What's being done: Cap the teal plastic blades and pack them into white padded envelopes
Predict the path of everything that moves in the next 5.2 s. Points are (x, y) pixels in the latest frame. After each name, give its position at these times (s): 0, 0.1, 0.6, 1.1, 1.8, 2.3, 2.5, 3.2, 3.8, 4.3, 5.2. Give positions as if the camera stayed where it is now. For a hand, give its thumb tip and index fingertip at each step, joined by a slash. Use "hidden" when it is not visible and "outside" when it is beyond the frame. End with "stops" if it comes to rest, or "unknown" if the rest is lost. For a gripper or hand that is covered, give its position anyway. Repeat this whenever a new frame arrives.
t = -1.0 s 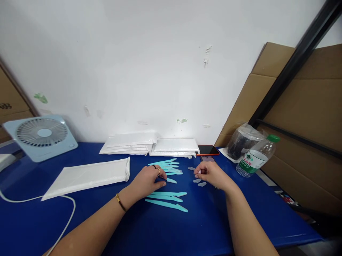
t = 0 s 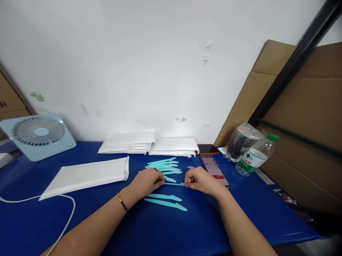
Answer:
bunch of teal plastic blades: (165, 166) (165, 166) (165, 166) (165, 166) (165, 166) (165, 166) (165, 166) (167, 172) (172, 181) (168, 184) outside
teal plastic blade: (164, 196) (164, 196) (166, 197) (169, 185) (169, 182) (169, 182) (169, 182) hidden hidden hidden hidden
teal plastic blade: (166, 203) (166, 203) (166, 203) (166, 203) (166, 203) (166, 170) (169, 170) hidden hidden hidden hidden
clear plastic blade cap: (191, 167) (191, 167) (191, 167) (191, 167) (192, 168) (187, 166) (184, 169) hidden hidden hidden hidden
left hand: (164, 182)/(162, 185) (164, 181)/(162, 185) (166, 194)/(164, 190) (163, 184)/(162, 186) (167, 196)/(167, 189) (162, 175)/(162, 178) (161, 173)/(161, 175) (165, 183)/(163, 162) (164, 179)/(165, 175) (173, 169)/(170, 168) (162, 201)/(157, 196)
right hand: (188, 186)/(187, 187) (184, 186)/(183, 187) (199, 177)/(198, 175) (183, 187)/(184, 187) (194, 167)/(191, 166) (189, 169)/(188, 170) (186, 171)/(184, 171) (174, 186)/(172, 166) (171, 179)/(172, 173) (160, 171)/(163, 158) (173, 195)/(170, 188)

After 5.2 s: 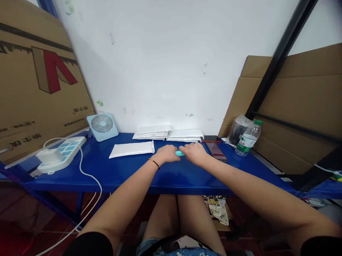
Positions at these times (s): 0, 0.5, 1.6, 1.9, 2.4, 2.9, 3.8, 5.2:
white padded envelope: (133, 149) (133, 149) (154, 145) (155, 147) (155, 152) (168, 149) (173, 148) (179, 135)
bunch of teal plastic blades: (180, 153) (189, 163) (182, 143) (183, 146) (182, 146) (190, 145) hidden hidden
left hand: (178, 158)/(175, 156) (183, 154)/(182, 157) (164, 148)/(167, 143) (166, 151)/(169, 144) (149, 142)/(140, 142) (163, 156)/(156, 142) (165, 155)/(161, 141) (176, 150)/(177, 146)
right hand: (185, 154)/(183, 152) (184, 173)/(186, 171) (189, 149)/(188, 148) (191, 152)/(190, 153) (188, 154)/(187, 153) (190, 148)/(186, 143) (191, 152)/(190, 151) (179, 118)/(175, 114)

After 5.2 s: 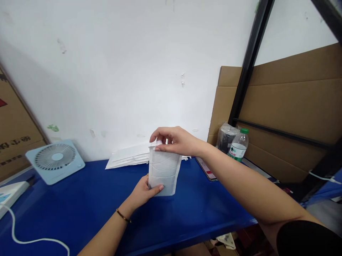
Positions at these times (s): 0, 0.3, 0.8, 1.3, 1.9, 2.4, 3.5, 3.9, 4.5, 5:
white padded envelope: (164, 169) (163, 169) (177, 148) (172, 148) stops
white padded envelope: (131, 153) (131, 153) (131, 153) (131, 153) (121, 179) (131, 160) (119, 178) (121, 180) (115, 192) (115, 192)
left hand: (163, 186)/(164, 176) (159, 180)/(158, 169) (154, 185)/(157, 175) (156, 184)/(155, 174) (107, 171)/(125, 165) (138, 159)/(138, 151) (110, 175)/(118, 164) (115, 173)/(120, 168) (123, 201)/(121, 193) (164, 172)/(163, 173)
right hand: (159, 148)/(153, 142) (167, 155)/(170, 152) (187, 143)/(189, 143) (162, 143)/(167, 145) (143, 182)/(139, 187) (166, 170)/(160, 170) (181, 167)/(184, 174) (177, 172)/(179, 176) (180, 173)/(180, 174) (177, 169)/(177, 170)

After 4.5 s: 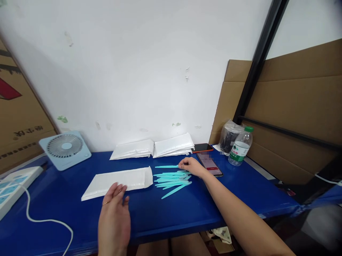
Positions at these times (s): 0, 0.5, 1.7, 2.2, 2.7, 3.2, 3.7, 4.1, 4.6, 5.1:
teal plastic blade: (167, 166) (168, 163) (167, 157) stops
left hand: (123, 188)/(122, 181) (164, 165)/(163, 166) (164, 167)/(164, 165) (167, 170)/(164, 173) (168, 174)/(166, 175) (165, 169)/(163, 171) (161, 166)/(161, 167) (170, 178)/(167, 178) (165, 170)/(163, 169) (164, 170)/(162, 171)
right hand: (179, 167)/(179, 168) (177, 164)/(176, 164) (184, 165)/(184, 165) (181, 167)/(182, 167) (178, 167)/(178, 167) (178, 169)/(179, 168) (182, 164)/(183, 165) (186, 176)/(185, 174) (185, 167)/(185, 166) (185, 165)/(186, 165)

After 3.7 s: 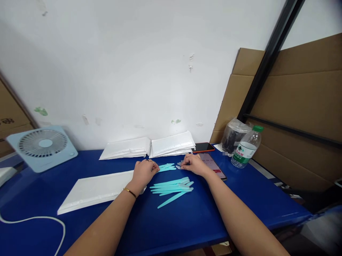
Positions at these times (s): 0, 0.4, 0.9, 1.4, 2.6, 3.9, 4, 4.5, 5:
teal plastic blade: (174, 198) (174, 198) (174, 198) (174, 198) (174, 198) (174, 198) (174, 198) (174, 198) (178, 191)
teal plastic blade: hidden hidden hidden hidden (173, 195) (173, 195) (173, 195) (173, 183) hidden
left hand: (158, 169)/(158, 171) (169, 184)/(165, 184) (162, 173)/(160, 173) (161, 174)/(159, 175) (166, 181)/(163, 182) (165, 179)/(162, 181) (163, 176)/(160, 176) (168, 184)/(164, 185) (175, 197)/(171, 194)
right hand: (182, 167)/(182, 167) (186, 182)/(186, 179) (185, 171)/(186, 169) (186, 169)/(187, 168) (183, 183)/(183, 180) (185, 178)/(187, 176) (185, 172)/(188, 170) (187, 186)/(187, 183) (190, 190)/(188, 183)

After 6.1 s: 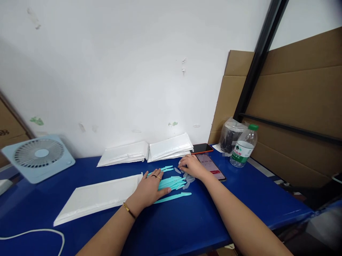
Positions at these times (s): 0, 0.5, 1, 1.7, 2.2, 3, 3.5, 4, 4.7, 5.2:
left hand: (172, 189)/(166, 172) (173, 190)/(168, 171) (174, 187)/(170, 168) (174, 191)/(169, 171) (172, 185)/(169, 168) (172, 188)/(171, 174) (170, 186)/(170, 172) (170, 186)/(169, 171) (174, 190)/(174, 174) (173, 189)/(171, 170)
right hand: (181, 168)/(179, 169) (180, 168)/(180, 168) (176, 167)/(175, 167) (178, 170)/(177, 172) (180, 166)/(180, 167) (183, 171)/(183, 171) (181, 171)/(181, 170) (178, 172)/(178, 172) (188, 168)/(187, 169) (186, 169)/(185, 170)

